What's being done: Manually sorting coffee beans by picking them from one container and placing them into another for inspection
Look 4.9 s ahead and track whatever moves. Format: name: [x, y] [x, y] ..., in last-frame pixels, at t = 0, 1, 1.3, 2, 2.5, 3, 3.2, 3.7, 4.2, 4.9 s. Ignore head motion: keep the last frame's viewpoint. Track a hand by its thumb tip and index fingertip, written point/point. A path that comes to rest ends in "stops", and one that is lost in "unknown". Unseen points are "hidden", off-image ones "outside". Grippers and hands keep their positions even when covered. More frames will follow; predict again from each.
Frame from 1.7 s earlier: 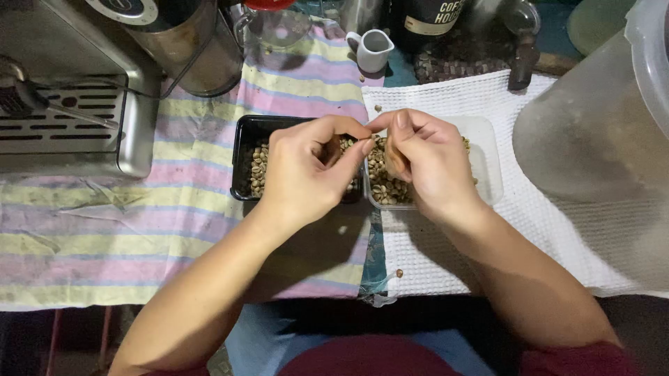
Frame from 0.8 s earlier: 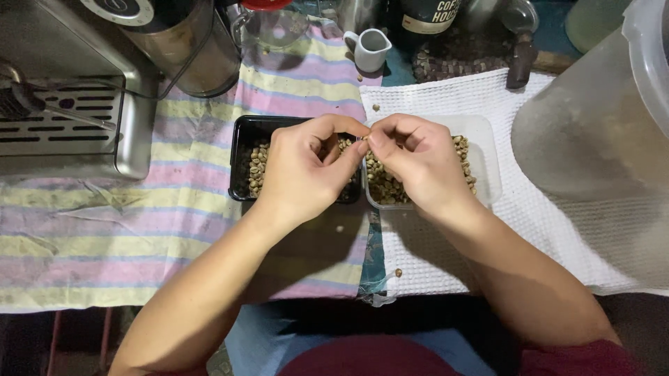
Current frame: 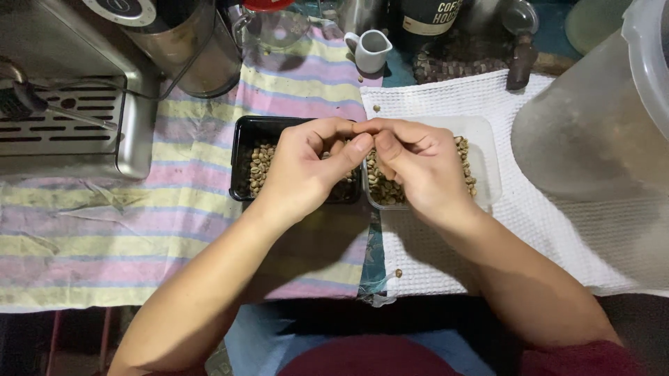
left hand: [367, 140]/[371, 133] [364, 139]/[363, 137] [366, 146]/[365, 133] [359, 133]/[365, 136] [362, 139]/[365, 130] [367, 145]/[368, 141] [373, 149]/[375, 143] [366, 145]/[371, 138] [368, 142]/[365, 141] [349, 143]/[358, 133]
right hand: [376, 132]/[357, 130] [381, 127]/[375, 125] [375, 134]/[369, 135] [377, 133]/[371, 146] [394, 127]/[384, 113] [387, 122]/[386, 125] [381, 132]/[365, 137] [377, 131]/[368, 138] [375, 143]/[369, 133] [400, 106]/[398, 116]

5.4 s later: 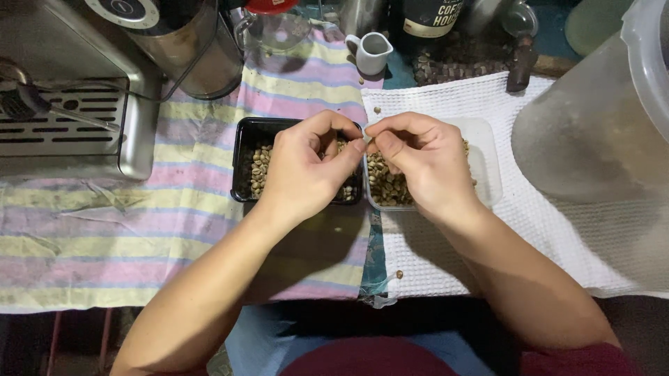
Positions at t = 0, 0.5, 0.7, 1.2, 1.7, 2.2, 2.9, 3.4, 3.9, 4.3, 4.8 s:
left hand: [355, 144]/[361, 139] [368, 139]/[371, 151] [368, 139]/[371, 149] [371, 152]/[368, 142] [365, 141]/[365, 136] [363, 139]/[365, 144] [335, 142]/[346, 121] [351, 145]/[359, 137] [365, 142]/[363, 149] [366, 147]/[365, 143] [362, 141]/[366, 144]
right hand: [376, 133]/[371, 132] [371, 139]/[373, 132] [364, 143]/[372, 140] [374, 139]/[366, 146] [379, 132]/[371, 139] [366, 142]/[369, 136] [383, 147]/[371, 121] [376, 135]/[382, 124] [372, 142]/[384, 129] [377, 139]/[376, 132] [368, 148]/[382, 132]

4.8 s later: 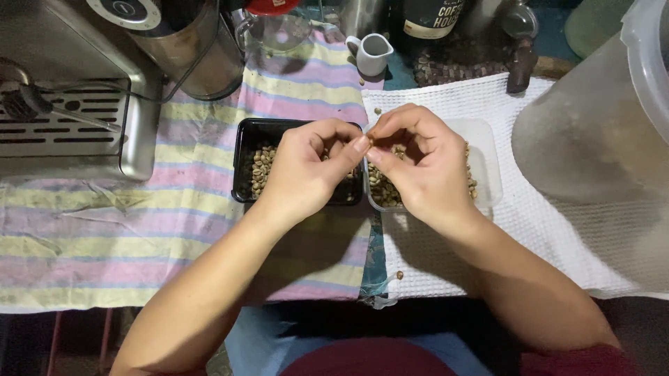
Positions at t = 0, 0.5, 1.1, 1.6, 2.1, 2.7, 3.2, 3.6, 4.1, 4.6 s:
small handful of coffee beans: hidden hidden hidden hidden [370, 109] hidden hidden hidden [402, 136] [400, 137]
left hand: [362, 142]/[366, 145] [324, 109]/[343, 113] [260, 104]/[324, 113] [260, 107]/[330, 114] [294, 95]/[311, 126] [369, 147]/[363, 148] [366, 146]/[361, 144] [362, 143]/[361, 140] [362, 139]/[364, 144] [363, 145]/[359, 133]
right hand: [368, 149]/[381, 133] [373, 150]/[363, 124] [335, 164]/[309, 142] [316, 140]/[323, 145] [374, 104]/[367, 99] [379, 129]/[369, 130] [378, 128]/[368, 131] [393, 115]/[369, 124] [370, 141]/[367, 132] [376, 136]/[369, 132]

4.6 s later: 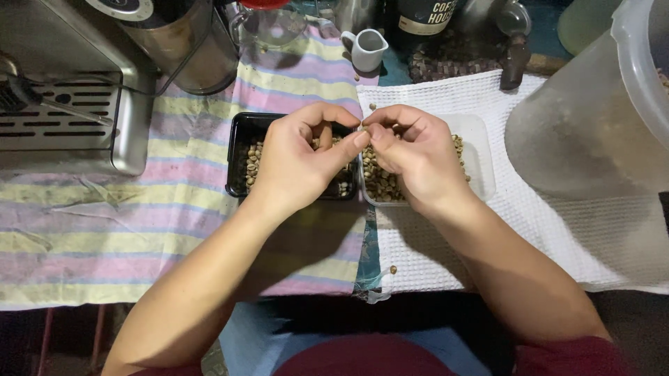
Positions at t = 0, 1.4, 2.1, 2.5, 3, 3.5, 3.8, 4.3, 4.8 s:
left hand: [359, 138]/[355, 126] [362, 137]/[359, 125] [358, 132]/[358, 135] [360, 139]/[359, 129] [342, 134]/[342, 123] [375, 156]/[371, 140] [366, 142]/[360, 134] [366, 136]/[366, 138] [357, 134]/[360, 130]
right hand: [372, 130]/[365, 126] [389, 112]/[362, 106] [367, 135]/[360, 120] [369, 133]/[363, 133] [380, 124]/[366, 106] [385, 120]/[370, 113] [385, 119]/[378, 107] [373, 125]/[350, 127] [379, 115]/[355, 112]

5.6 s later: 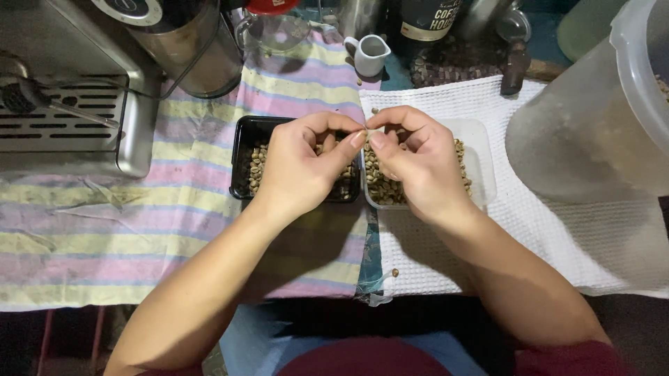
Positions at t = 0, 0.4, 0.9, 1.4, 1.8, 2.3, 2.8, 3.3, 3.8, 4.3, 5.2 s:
left hand: [358, 137]/[360, 133] [364, 144]/[359, 127] [368, 145]/[367, 144] [361, 135]/[360, 129] [362, 135]/[357, 130] [358, 135]/[362, 135] [346, 130]/[352, 121] [375, 153]/[378, 135] [361, 146]/[364, 135] [359, 136]/[360, 132] [360, 134]/[361, 135]
right hand: [372, 136]/[367, 128] [388, 135]/[375, 126] [380, 131]/[373, 135] [388, 123]/[371, 117] [373, 133]/[365, 128] [369, 139]/[373, 132] [366, 149]/[347, 131] [379, 126]/[372, 120] [370, 133]/[365, 133] [377, 131]/[373, 130] [374, 137]/[370, 135]

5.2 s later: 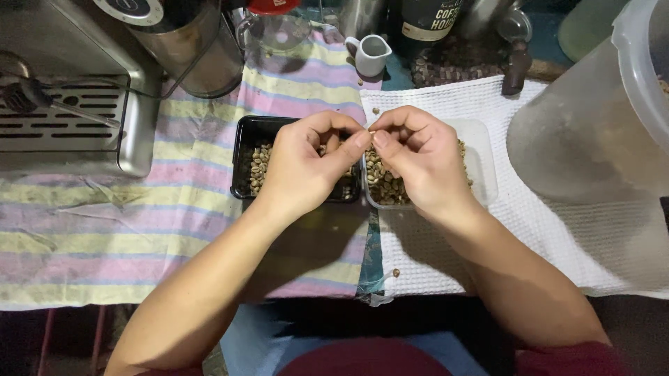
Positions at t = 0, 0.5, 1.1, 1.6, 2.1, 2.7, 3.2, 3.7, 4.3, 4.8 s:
left hand: [362, 135]/[363, 135] [363, 141]/[361, 129] [363, 146]/[366, 134] [362, 142]/[364, 136] [362, 139]/[364, 134] [360, 138]/[363, 135] [317, 103]/[332, 107] [252, 99]/[318, 105] stops
right hand: [376, 137]/[372, 136] [373, 135]/[367, 137] [371, 135]/[371, 132] [401, 114]/[389, 99] [377, 129]/[375, 123] [376, 137]/[376, 127] [348, 153]/[352, 124] [318, 164]/[296, 119] [313, 141]/[315, 143] [301, 136]/[302, 141]

